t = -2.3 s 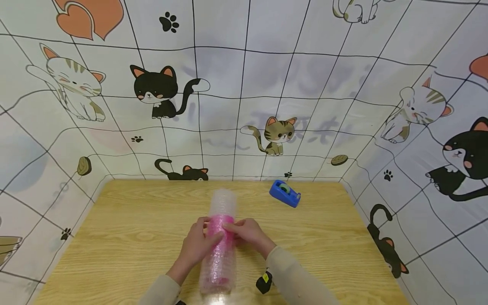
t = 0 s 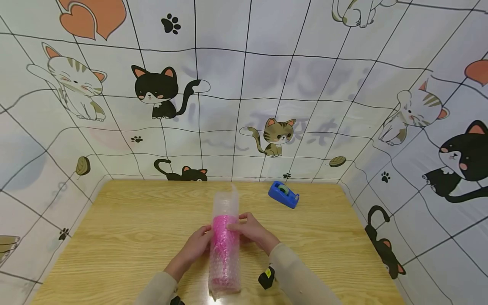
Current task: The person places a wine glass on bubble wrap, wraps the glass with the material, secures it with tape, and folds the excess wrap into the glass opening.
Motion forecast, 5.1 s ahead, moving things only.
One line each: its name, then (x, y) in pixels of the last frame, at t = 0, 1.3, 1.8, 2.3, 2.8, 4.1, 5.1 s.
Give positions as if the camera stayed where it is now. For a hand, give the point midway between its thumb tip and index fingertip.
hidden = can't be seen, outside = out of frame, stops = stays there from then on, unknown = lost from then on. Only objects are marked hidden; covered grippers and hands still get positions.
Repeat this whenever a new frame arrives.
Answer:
right hand: (236, 222) (235, 223) (236, 223) (280, 198) (298, 194) (293, 205) (293, 203)

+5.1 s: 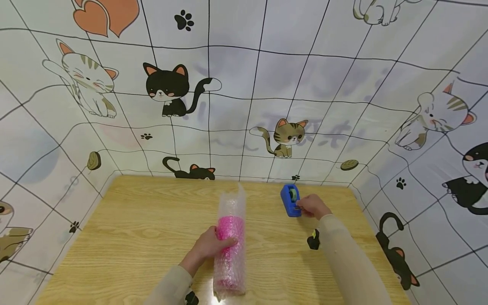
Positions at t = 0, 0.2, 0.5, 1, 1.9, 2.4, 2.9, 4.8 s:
right hand: (302, 206) (302, 207) (300, 206) (302, 206) (303, 208) (302, 214) stops

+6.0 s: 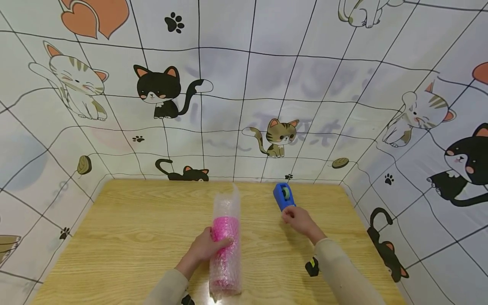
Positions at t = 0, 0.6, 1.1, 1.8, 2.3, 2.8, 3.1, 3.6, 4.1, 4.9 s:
right hand: (286, 218) (258, 220) (238, 225) (231, 225) (229, 226) (227, 226) (227, 228) (229, 228) stops

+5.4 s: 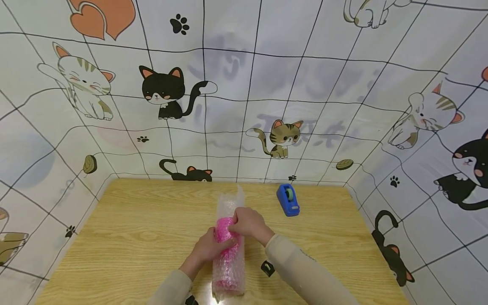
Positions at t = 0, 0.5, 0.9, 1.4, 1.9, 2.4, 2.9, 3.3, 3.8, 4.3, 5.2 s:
pink glass in bubble wrap: (230, 243) (229, 243) (229, 243) (229, 243) (229, 243) (229, 243) (229, 242) (229, 243) (228, 243) (229, 241) (231, 219)
left hand: (228, 235) (228, 235) (229, 235) (228, 235) (229, 236) (229, 236) (229, 235) (228, 235) (228, 235) (229, 233) (228, 207)
right hand: (235, 228) (239, 229) (240, 228) (241, 227) (239, 226) (234, 224) (235, 226) (239, 227) (240, 233) (238, 229) (240, 206)

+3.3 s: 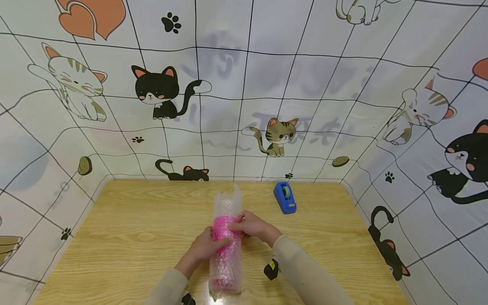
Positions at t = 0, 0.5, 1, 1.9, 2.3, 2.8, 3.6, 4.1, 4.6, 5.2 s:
pink glass in bubble wrap: (226, 241) (225, 241) (226, 240) (228, 218) (229, 210) (230, 205) stops
left hand: (225, 234) (225, 234) (226, 232) (224, 206) (224, 201) (226, 202) (228, 212) stops
right hand: (236, 226) (237, 232) (235, 228) (237, 205) (237, 199) (238, 200) (240, 209) (241, 209) (248, 200) (246, 199)

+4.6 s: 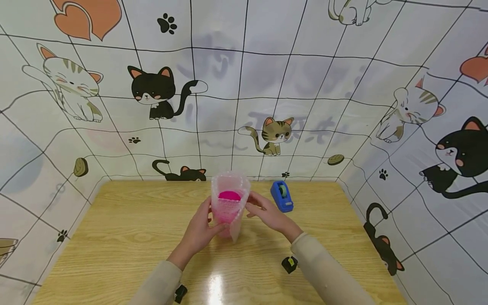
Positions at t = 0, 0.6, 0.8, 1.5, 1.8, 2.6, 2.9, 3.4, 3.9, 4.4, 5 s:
left hand: (225, 209) (225, 209) (226, 210) (226, 209) (228, 205) (228, 202) (228, 202) (229, 203) (227, 194) (228, 198) (226, 199)

